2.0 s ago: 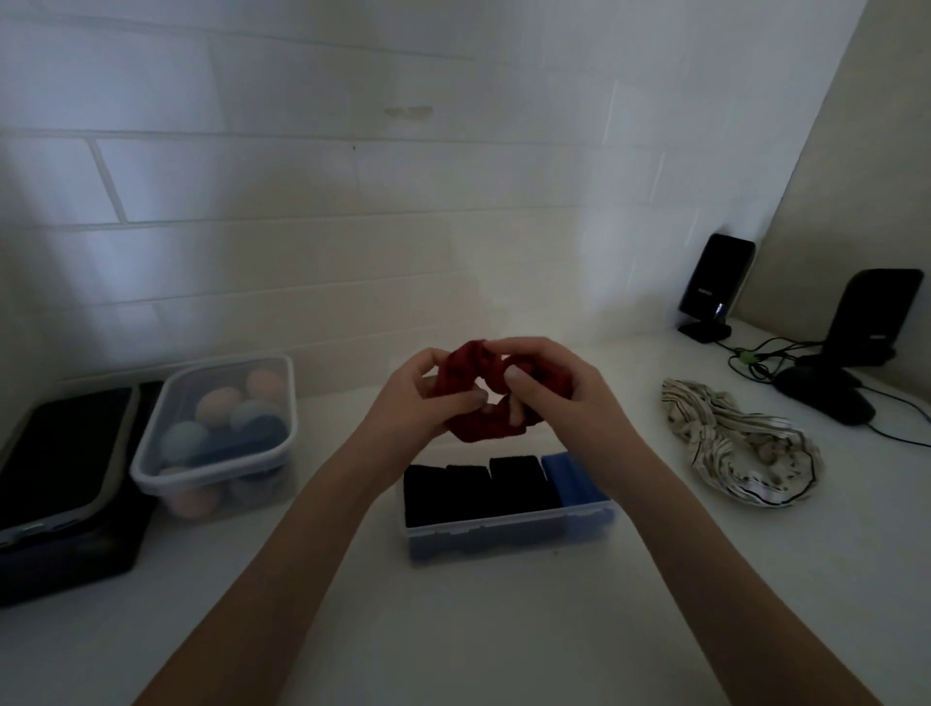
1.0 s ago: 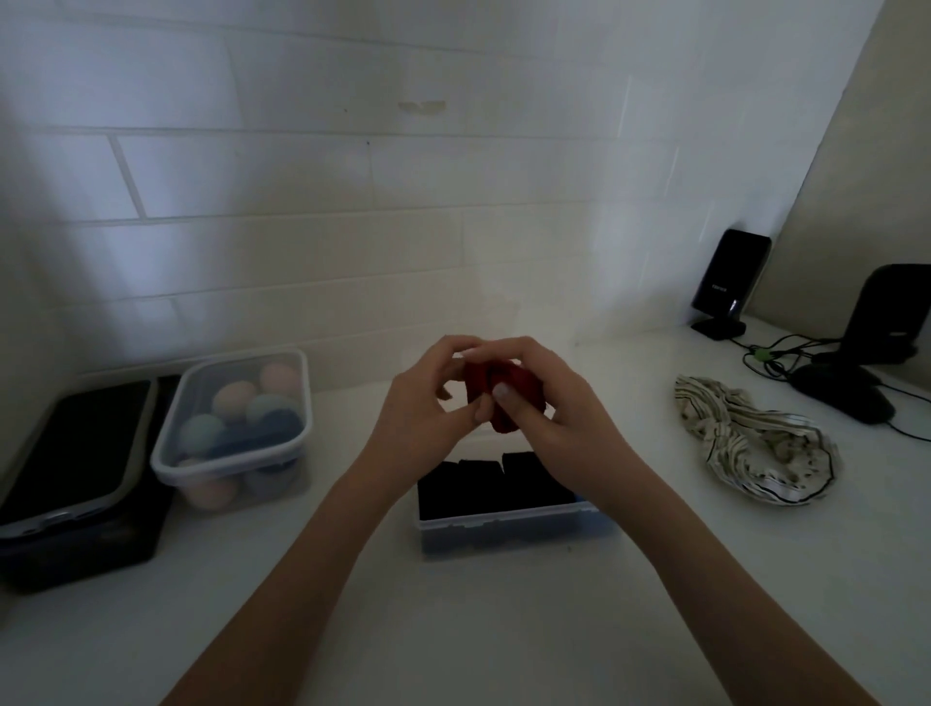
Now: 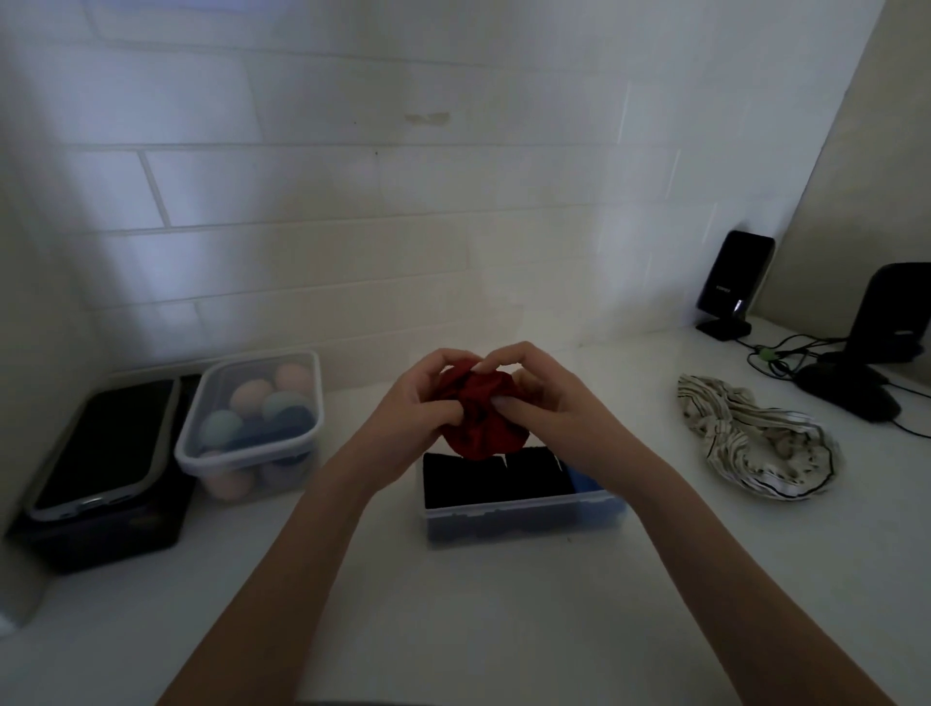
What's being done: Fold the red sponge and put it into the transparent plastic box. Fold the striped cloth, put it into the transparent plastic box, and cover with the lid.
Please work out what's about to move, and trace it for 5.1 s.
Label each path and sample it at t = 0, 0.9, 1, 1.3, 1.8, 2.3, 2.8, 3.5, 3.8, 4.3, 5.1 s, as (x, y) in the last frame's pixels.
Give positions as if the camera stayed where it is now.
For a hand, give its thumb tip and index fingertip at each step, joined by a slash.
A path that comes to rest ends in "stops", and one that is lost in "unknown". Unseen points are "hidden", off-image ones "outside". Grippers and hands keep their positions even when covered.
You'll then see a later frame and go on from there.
red fabric scrunchie (sponge): (480, 412) (480, 494) (481, 497) (477, 500) (477, 500) (471, 514) (487, 516) (490, 518) (494, 505) (506, 532) (506, 532)
striped cloth: (758, 438) (758, 438) (758, 438) (758, 438) (758, 438) (758, 438) (758, 438) (758, 438) (768, 440) (616, 393) (560, 391)
left hand: (457, 424)/(488, 369) (459, 475)/(465, 449) (465, 473)/(453, 444) (449, 485)/(447, 422) (450, 503)/(454, 423) (441, 454)/(458, 443) (446, 469)/(474, 469) (411, 472)/(463, 492) (430, 481)/(472, 496) (502, 430)/(521, 378) (488, 298)/(511, 265)
right hand: (496, 393)/(478, 370) (475, 488)/(474, 486) (473, 486)/(465, 479) (474, 508)/(465, 471) (476, 512)/(467, 474) (483, 494)/(462, 438) (494, 482)/(470, 471) (614, 395)/(596, 372) (667, 452)/(671, 419) (663, 379)/(625, 351) (608, 349)/(604, 364)

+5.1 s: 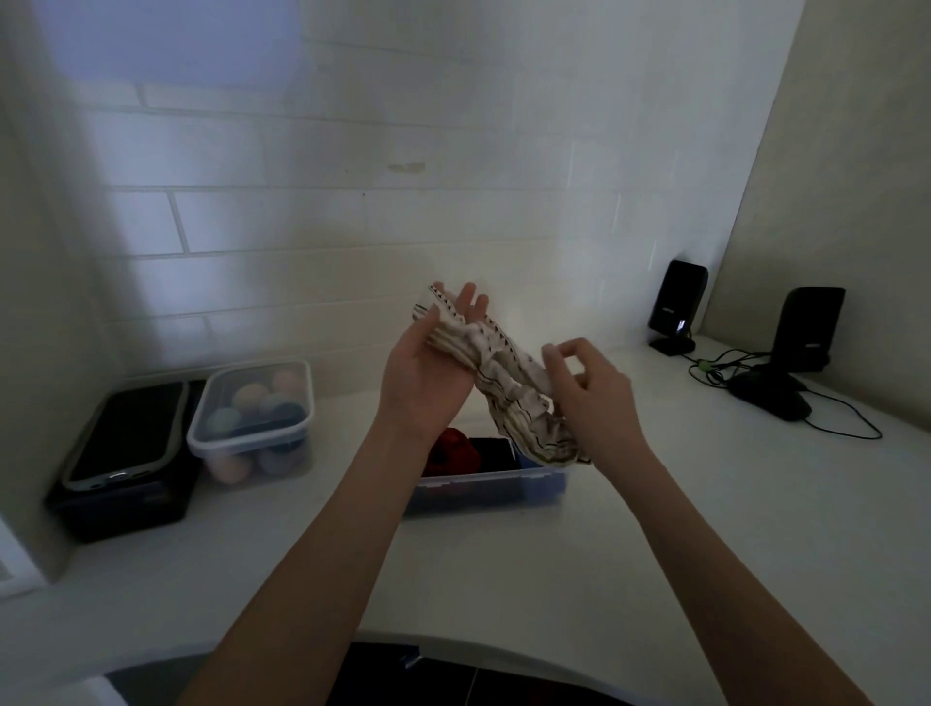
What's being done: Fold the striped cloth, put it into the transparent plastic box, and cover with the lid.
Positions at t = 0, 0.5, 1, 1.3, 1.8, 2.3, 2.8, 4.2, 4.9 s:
striped cloth: (508, 383) (506, 399) (503, 419) (499, 429) (498, 392) (503, 399) (506, 435) (512, 460) (511, 460)
left hand: (448, 307)/(469, 283) (512, 401)/(513, 357) (524, 368)/(514, 376) (514, 385)/(529, 384) (486, 373)/(500, 370) (483, 424)/(485, 377) (480, 447)/(499, 413) (471, 466)/(501, 421) (477, 466)/(486, 434)
right hand: (545, 348)/(545, 362) (526, 360)/(529, 327) (516, 354)/(498, 351) (519, 376)/(494, 342) (516, 348)/(496, 350) (543, 380)/(548, 369) (541, 425)/(515, 429) (551, 464)/(537, 437) (548, 450)/(528, 441)

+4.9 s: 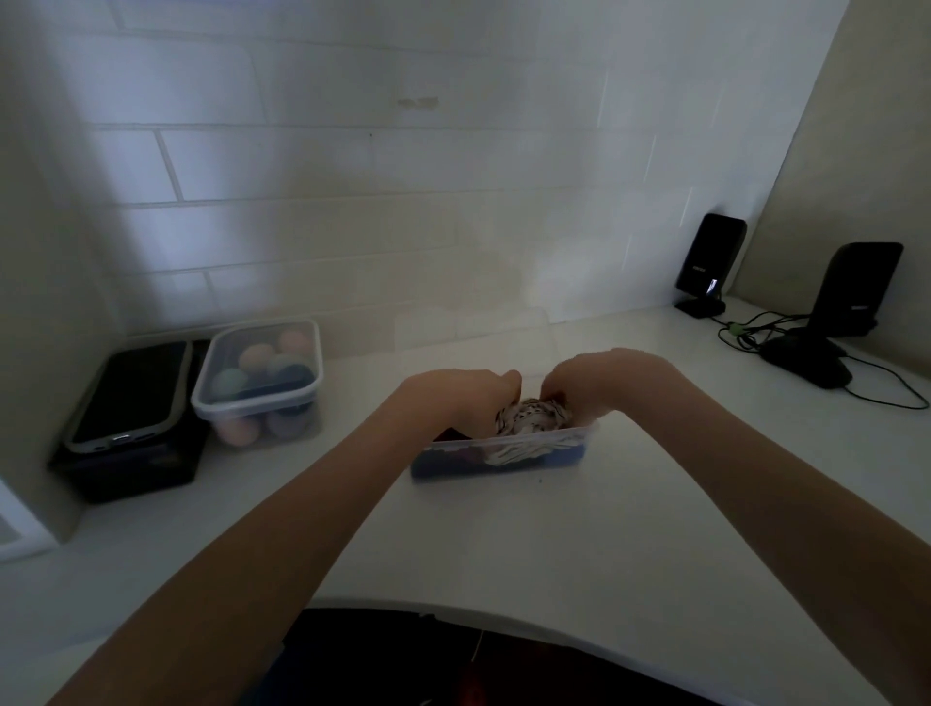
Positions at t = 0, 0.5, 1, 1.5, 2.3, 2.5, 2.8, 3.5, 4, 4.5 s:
left hand: (494, 432)/(504, 399) (498, 433)/(511, 400) (506, 425)/(522, 401) (511, 420)/(525, 399) (505, 435)/(512, 389) (506, 430)/(514, 395) (484, 412)/(499, 400) (402, 359)/(411, 365) (383, 357)/(423, 372) (435, 412)/(433, 387)
right hand: (569, 417)/(548, 407) (563, 428)/(539, 404) (558, 405)/(529, 389) (564, 420)/(532, 399) (535, 430)/(527, 403) (535, 438)/(534, 406) (552, 423)/(530, 406) (572, 338)/(563, 333) (613, 339)/(562, 354) (566, 392)/(559, 357)

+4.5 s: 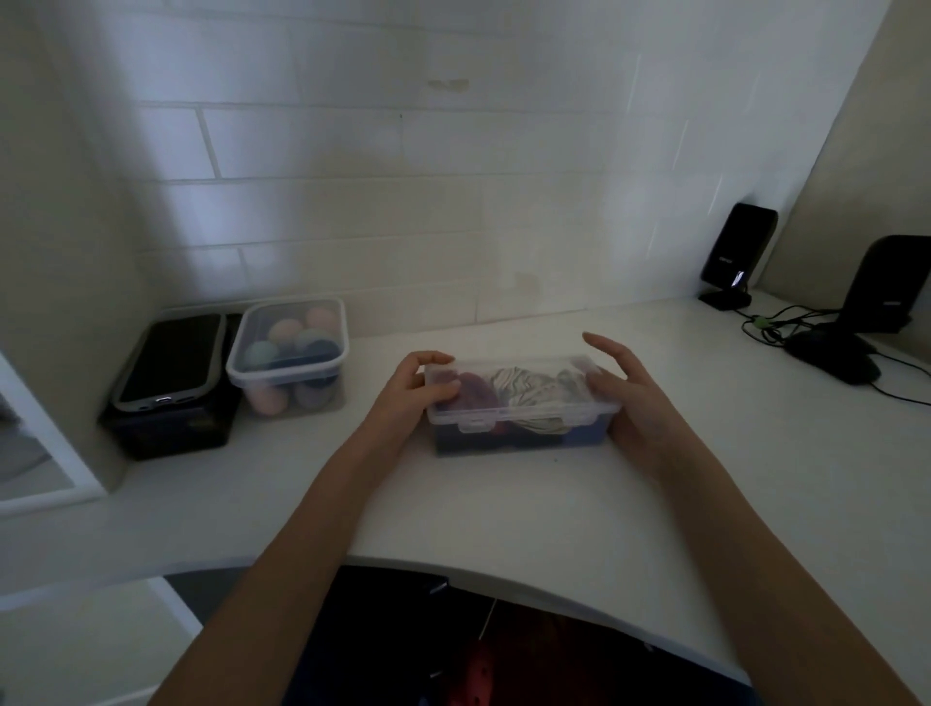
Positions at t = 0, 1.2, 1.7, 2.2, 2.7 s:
red fabric scrunchie (sponge): (465, 395) (427, 365) (381, 340) (365, 327) (372, 310)
striped cloth: (541, 395) (493, 370) (450, 334) (422, 318) (426, 316)
transparent plastic box with hinged lid: (521, 405) (485, 382) (443, 354) (421, 338) (423, 328)
left hand: (455, 390)/(454, 365) (460, 401)/(463, 380) (441, 361)/(427, 328) (436, 379)/(417, 355) (436, 347)/(412, 301)
right hand: (585, 376)/(579, 341) (529, 397)/(516, 362) (486, 363)/(467, 331) (463, 346)/(445, 318) (455, 339)/(447, 315)

